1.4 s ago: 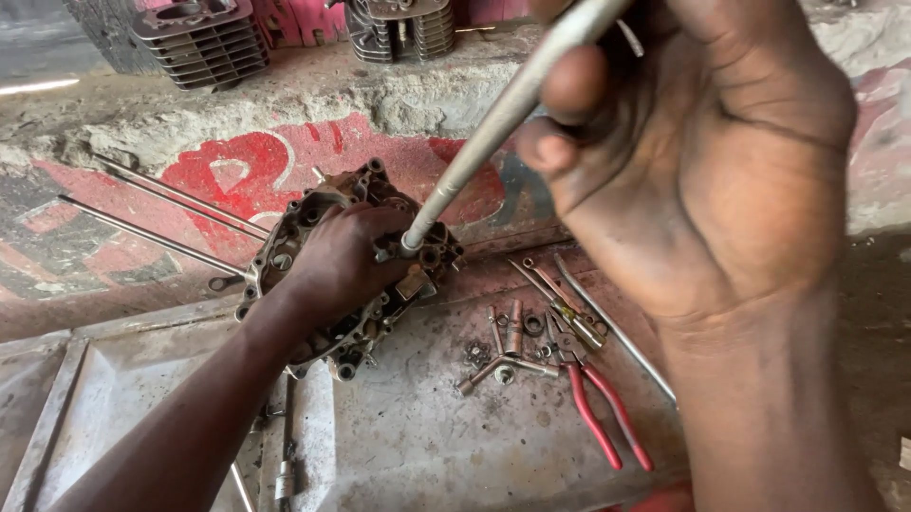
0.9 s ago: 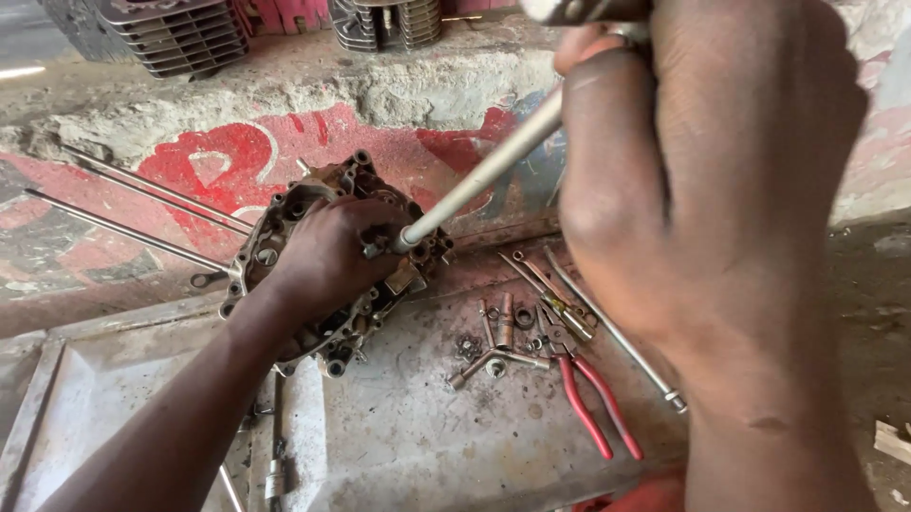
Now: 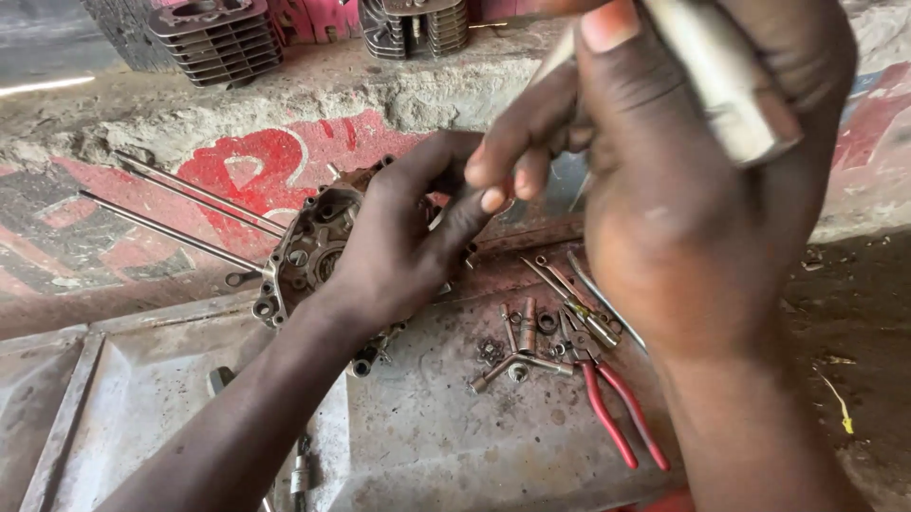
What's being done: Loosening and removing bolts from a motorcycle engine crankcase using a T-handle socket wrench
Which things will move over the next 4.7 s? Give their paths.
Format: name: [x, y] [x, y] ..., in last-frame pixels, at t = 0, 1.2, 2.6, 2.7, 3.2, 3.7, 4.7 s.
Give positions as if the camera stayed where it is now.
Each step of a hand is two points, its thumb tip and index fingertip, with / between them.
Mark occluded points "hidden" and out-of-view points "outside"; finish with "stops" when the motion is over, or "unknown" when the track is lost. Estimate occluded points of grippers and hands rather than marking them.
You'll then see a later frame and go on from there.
long L-shaped socket wrench: [562, 54] [585, 146] [507, 111] [489, 100] [557, 196] [561, 209] hidden
left hand: [502, 196]/[504, 173] [535, 186]/[560, 184] [509, 155]/[521, 163] [493, 138]/[508, 145] [510, 234]/[530, 231] [520, 232]/[538, 226] [311, 306]/[222, 265]
right hand: outside outside/[752, 40] outside outside/[718, 7] outside/[767, 11] [732, 16]/[673, 66] unknown

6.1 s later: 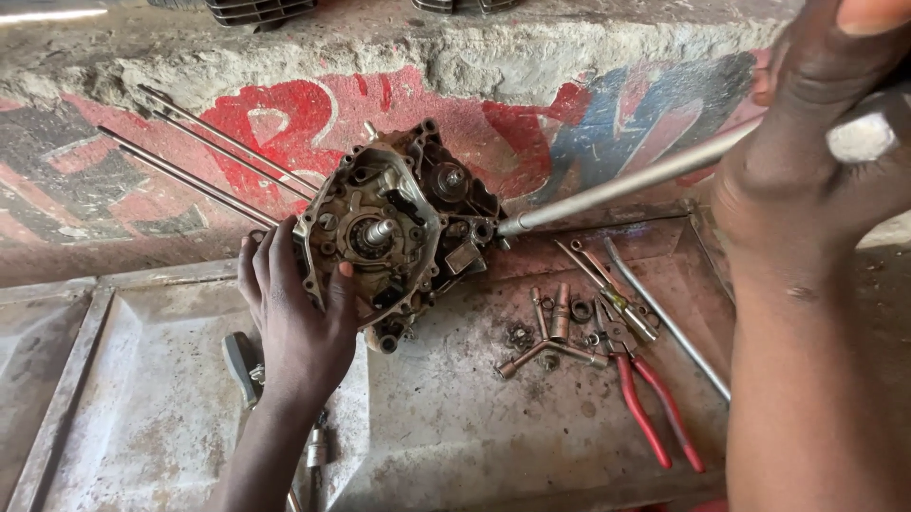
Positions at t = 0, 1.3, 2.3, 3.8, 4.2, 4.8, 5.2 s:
long L-shaped socket wrench: hidden [628, 192] [681, 143] [681, 164] [664, 179] [658, 167] [785, 175]

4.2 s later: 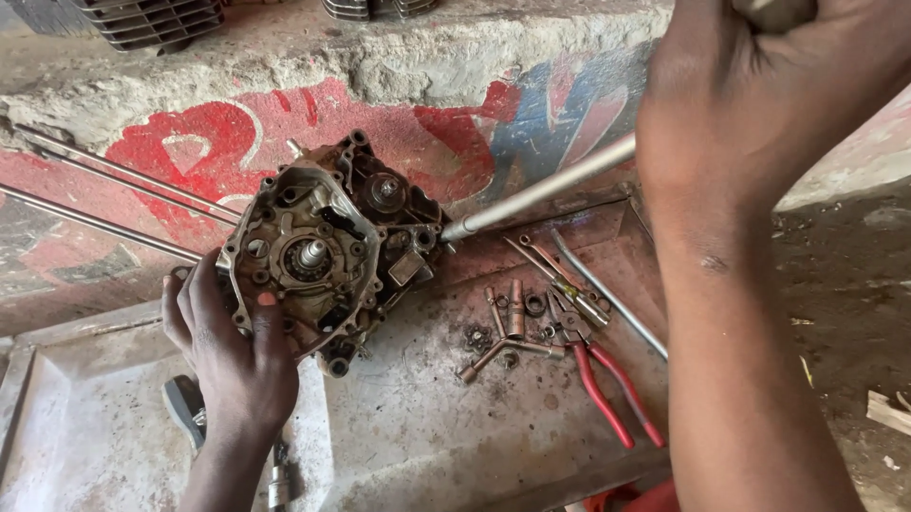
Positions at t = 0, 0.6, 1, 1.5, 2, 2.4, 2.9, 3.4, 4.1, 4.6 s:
long L-shaped socket wrench: [584, 171] [576, 160] [692, 155] [613, 267] [584, 270] [600, 292] [609, 287] stops
Y-shaped three-way socket wrench: [504, 341] [504, 341] [504, 341] [504, 341] [504, 341] [504, 341] [485, 353] [482, 354] [490, 235] [475, 218]
right hand: outside/[782, 59] outside/[752, 35] outside/[729, 55] [489, 170]/[510, 179] [479, 213]/[500, 223] [510, 271]/[492, 201] [481, 376]/[475, 369] [482, 377]/[472, 364] [474, 194]/[467, 207] [459, 175]/[453, 182]

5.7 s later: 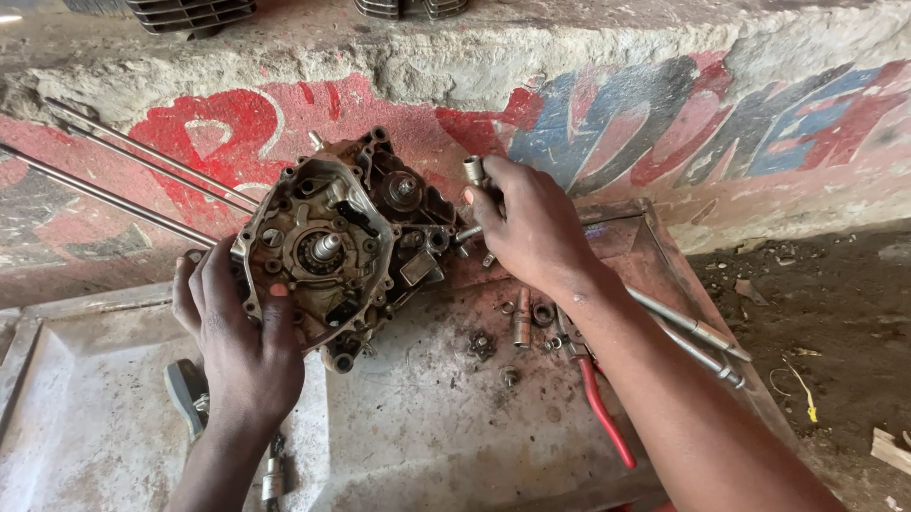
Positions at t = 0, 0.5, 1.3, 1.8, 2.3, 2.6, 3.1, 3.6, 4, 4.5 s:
Y-shaped three-way socket wrench: [492, 223] [483, 224] [491, 224] [484, 211] [483, 198] [505, 230] [478, 201] [493, 216] [489, 224] [480, 201]
right hand: [474, 195]/[477, 199] [455, 228]/[462, 211] [501, 246]/[478, 219] [447, 220]/[463, 198] [505, 190]/[494, 195] [495, 201]/[493, 218] [482, 208]/[466, 201] [501, 184]/[489, 208] [477, 229]/[479, 221] [496, 201]/[491, 203]

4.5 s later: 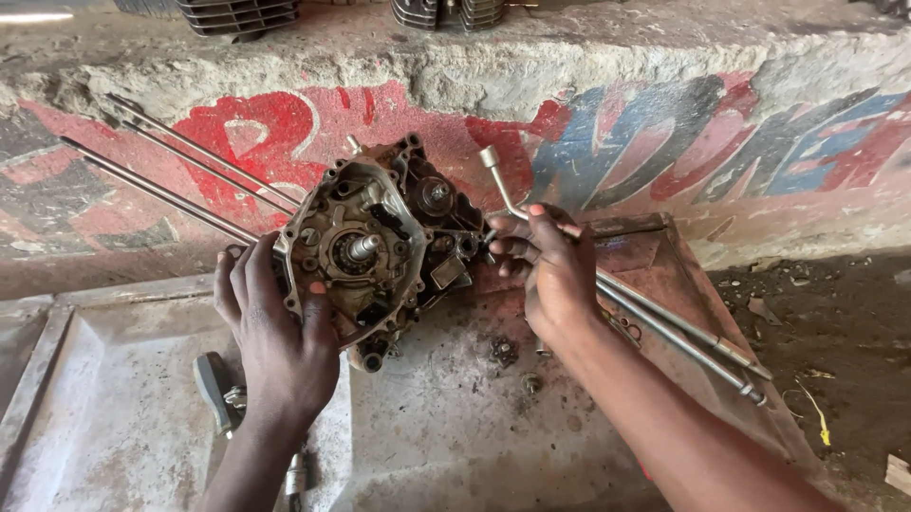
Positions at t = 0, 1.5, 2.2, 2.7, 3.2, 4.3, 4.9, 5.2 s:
Y-shaped three-way socket wrench: [512, 210] [519, 221] [517, 233] [521, 228] [517, 224] [525, 220] [534, 226] [527, 226]
left hand: [313, 292]/[276, 240] [313, 289]/[276, 238] [311, 293]/[272, 241] [312, 292]/[273, 240] [336, 247]/[277, 194] [496, 236]/[501, 234] [498, 244]/[503, 235] [501, 241]/[504, 237]
right hand: [529, 211]/[524, 213] [552, 206]/[519, 209] [494, 227]/[517, 249] [508, 228]/[500, 229] [536, 208]/[517, 218] [517, 226]/[508, 213] [543, 208]/[524, 227] [505, 230]/[517, 238]

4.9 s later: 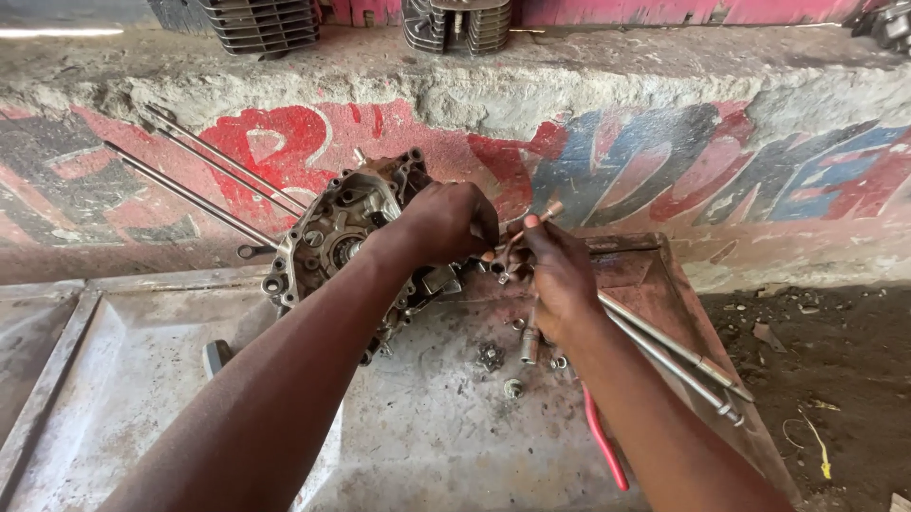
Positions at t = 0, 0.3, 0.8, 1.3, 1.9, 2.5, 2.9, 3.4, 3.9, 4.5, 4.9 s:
Y-shaped three-way socket wrench: [521, 239] [515, 239] [502, 239] [512, 242] [513, 248] [510, 249] [549, 268] [546, 270] [547, 269] [541, 270] [535, 273]
left hand: [490, 255]/[495, 246] [492, 252]/[495, 248] [486, 255]/[487, 244] [480, 248]/[481, 234] [461, 248]/[488, 238] [474, 244]/[482, 235] [481, 238]/[480, 239] [473, 259]/[479, 248] stops
right hand: [530, 223]/[512, 240] [494, 241]/[505, 249] [517, 253]/[503, 248] [537, 221]/[517, 236] [502, 246]/[516, 262] [559, 234]/[524, 249] [587, 202]/[560, 265] [536, 209]/[525, 267] [543, 211]/[532, 257] [523, 234]/[531, 265] [519, 238]/[527, 268]

